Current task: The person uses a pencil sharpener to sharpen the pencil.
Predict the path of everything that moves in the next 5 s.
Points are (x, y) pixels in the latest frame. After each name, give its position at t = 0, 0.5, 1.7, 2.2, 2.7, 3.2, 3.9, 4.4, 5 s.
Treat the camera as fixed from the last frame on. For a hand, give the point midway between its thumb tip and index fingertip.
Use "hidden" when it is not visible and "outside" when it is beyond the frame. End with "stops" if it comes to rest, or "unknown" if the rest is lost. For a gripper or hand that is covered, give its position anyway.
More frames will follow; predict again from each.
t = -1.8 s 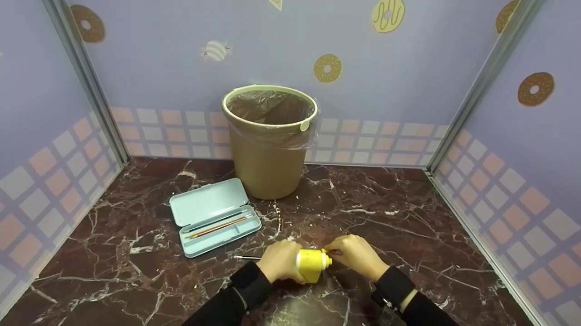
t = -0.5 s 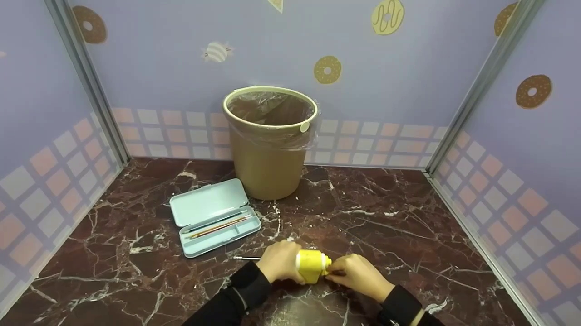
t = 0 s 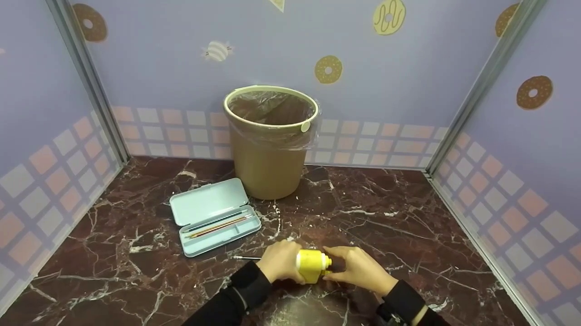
dark striped pencil: (249, 258) (249, 258) (249, 258) (277, 261) stops
left hand: (297, 269) (296, 269) (289, 259) (258, 258) (258, 258) (257, 258) stops
right hand: (320, 259) (306, 259) (310, 261) stops

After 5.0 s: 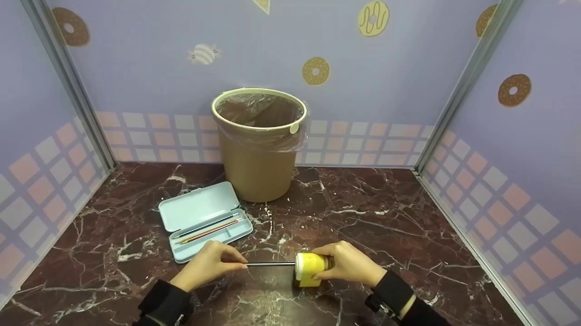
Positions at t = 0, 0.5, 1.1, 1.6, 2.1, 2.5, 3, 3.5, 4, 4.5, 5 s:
dark striped pencil: (269, 264) (269, 264) (268, 264) (267, 264) (267, 264) (267, 265) (266, 265) (266, 265) (266, 265) (257, 263) (251, 260)
left hand: (244, 262) (244, 262) (243, 262) (242, 262) (239, 263) (239, 263) (239, 263) (239, 263) (239, 263) (229, 261) (221, 262)

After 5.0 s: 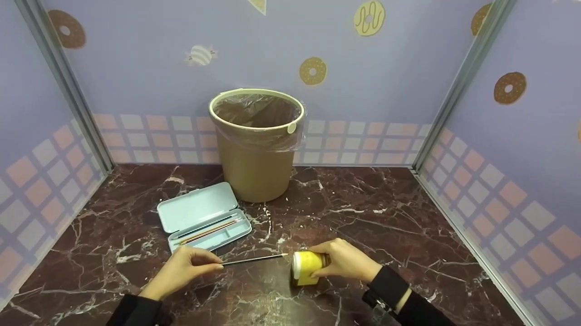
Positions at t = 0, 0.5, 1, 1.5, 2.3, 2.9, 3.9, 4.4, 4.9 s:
dark striped pencil: (251, 260) (267, 245) (289, 216) (316, 201) (318, 206) (321, 209) (301, 223) (293, 235) (296, 232)
left hand: (220, 262) (236, 251) (260, 236) (287, 224) (290, 230) (293, 232) (287, 232) (285, 236) (278, 234)
right hand: (305, 262) (305, 261) (305, 260) (306, 260) (309, 231) (304, 220) (307, 223) (308, 228) (308, 229)

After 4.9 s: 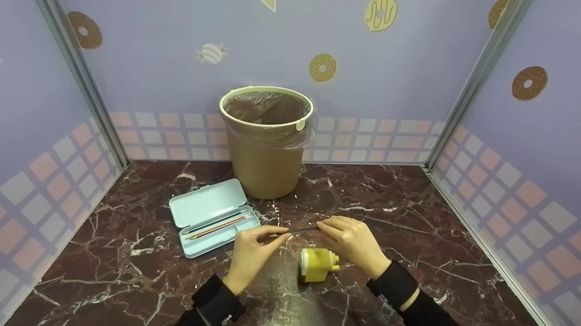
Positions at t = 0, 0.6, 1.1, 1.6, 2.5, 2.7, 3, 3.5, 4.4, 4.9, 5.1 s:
dark striped pencil: (304, 229) (305, 232) (302, 232) (304, 230) (282, 217) (265, 212) (243, 211) (219, 220) (212, 224) stops
left hand: (285, 231) (278, 233) (233, 228) (191, 237) stops
right hand: (316, 226) (324, 228) (325, 228) (327, 227) (305, 211) (291, 204) (275, 200) (252, 205) (239, 210) stops

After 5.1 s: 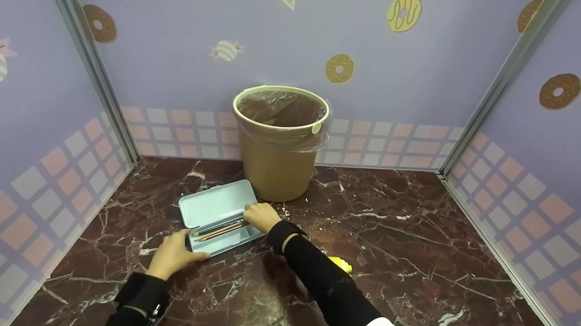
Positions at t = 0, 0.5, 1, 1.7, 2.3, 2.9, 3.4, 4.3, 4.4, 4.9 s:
yellow hand-crank pencil sharpener: (339, 264) (339, 264) (339, 264) (339, 264) (339, 264) (337, 284) (338, 285) (341, 285) (341, 282) (340, 270)
left hand: (198, 239) (198, 239) (198, 239) (198, 239) (198, 239) (199, 239) (199, 239) (223, 234) (239, 235) (300, 253)
right hand: (249, 214) (249, 214) (249, 214) (263, 209) (301, 220) (320, 259) (320, 264) (322, 264) (322, 262) (323, 246)

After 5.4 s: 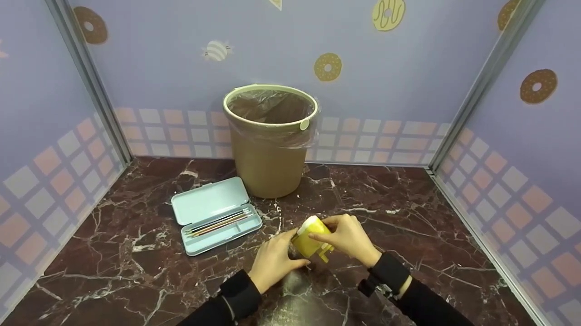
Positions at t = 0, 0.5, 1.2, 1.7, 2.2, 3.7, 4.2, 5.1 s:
yellow hand-crank pencil sharpener: (310, 238) (311, 237) (310, 238) (305, 246) (310, 260) stops
left hand: (300, 241) (302, 238) (302, 240) (296, 247) (302, 259) (306, 258) (305, 261) (300, 262)
right hand: (309, 228) (311, 226) (310, 229) (320, 228) (314, 244) (324, 253) (319, 253) (312, 256)

